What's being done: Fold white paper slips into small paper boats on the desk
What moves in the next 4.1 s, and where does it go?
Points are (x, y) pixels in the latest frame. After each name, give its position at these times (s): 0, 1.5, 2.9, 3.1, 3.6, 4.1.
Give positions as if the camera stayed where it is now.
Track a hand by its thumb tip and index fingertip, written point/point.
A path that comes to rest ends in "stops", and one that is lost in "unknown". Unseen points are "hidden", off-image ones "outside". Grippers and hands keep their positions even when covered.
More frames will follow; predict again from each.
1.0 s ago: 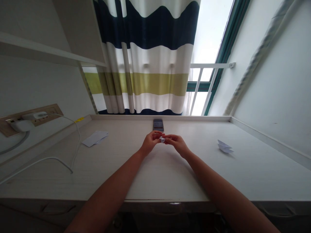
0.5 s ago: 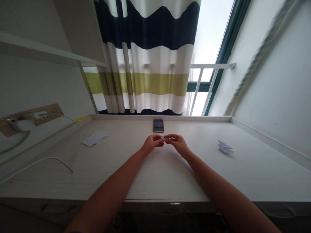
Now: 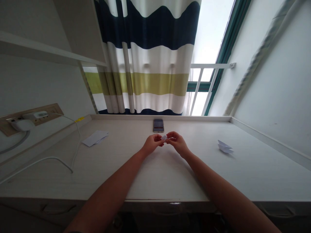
left hand: (167, 141)/(163, 140) (167, 140)/(166, 140) (160, 134)/(159, 135) stops

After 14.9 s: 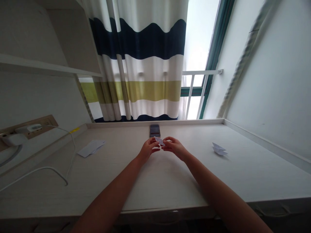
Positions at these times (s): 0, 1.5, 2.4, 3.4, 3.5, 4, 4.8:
small white paper boat: (159, 141) (205, 144) (208, 145) stops
left hand: (160, 142)/(160, 140) (206, 138)/(206, 140) (164, 136)/(166, 136) (95, 148)/(95, 148) (93, 147)/(94, 148) (91, 146)/(92, 148) (93, 149)/(93, 146)
right hand: (163, 141)/(164, 141) (209, 146)/(209, 147) (179, 135)/(179, 136) (122, 147)/(122, 147) (122, 148)/(123, 147) (123, 149)/(123, 148) (124, 150)/(123, 149)

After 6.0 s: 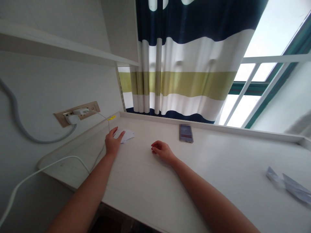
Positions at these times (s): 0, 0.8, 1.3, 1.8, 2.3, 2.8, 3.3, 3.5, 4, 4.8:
white paper slip: (119, 133) (157, 134) (191, 145) (196, 152) (196, 158) (194, 159) (195, 159) (195, 160) (196, 161) (196, 164)
left hand: (122, 132)/(118, 127) (156, 136)/(155, 134) (188, 145)/(186, 148) (192, 152)/(191, 148) (192, 156)/(192, 155) (194, 157)/(192, 152) (195, 158)/(193, 154) (195, 158)/(193, 154) (198, 160)/(195, 155) (196, 159)/(194, 160)
right hand: (153, 149)/(152, 147) (166, 137)/(164, 137) (200, 148)/(200, 150) (205, 156)/(203, 151) (205, 156)/(201, 155) (202, 158)/(201, 154) (199, 160)/(199, 155) (199, 160)/(199, 155) (200, 158)/(198, 156) (199, 158)/(198, 159)

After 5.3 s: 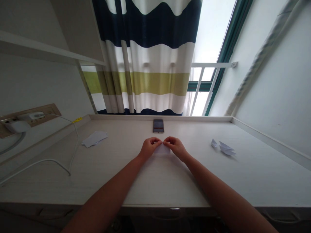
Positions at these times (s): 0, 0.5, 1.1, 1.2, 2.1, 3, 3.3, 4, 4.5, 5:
white paper slip: (162, 148) (162, 147) (163, 145) (162, 145) (162, 145) (165, 143) (163, 142) (160, 146) (161, 139) (161, 140)
left hand: (162, 142)/(161, 144) (161, 139)/(161, 142) (159, 137)/(159, 140) (158, 137)/(158, 141) (160, 140)/(159, 142) (163, 144)/(162, 143) (162, 141)/(161, 141) (162, 141)/(160, 136) (161, 139)/(161, 141) (161, 139)/(161, 141)
right hand: (163, 142)/(164, 144) (164, 141)/(165, 142) (166, 139)/(167, 142) (165, 138)/(167, 142) (165, 139)/(166, 142) (167, 138)/(168, 137) (166, 138)/(167, 138) (162, 144)/(163, 145) (164, 141)/(166, 140) (165, 141)/(168, 142)

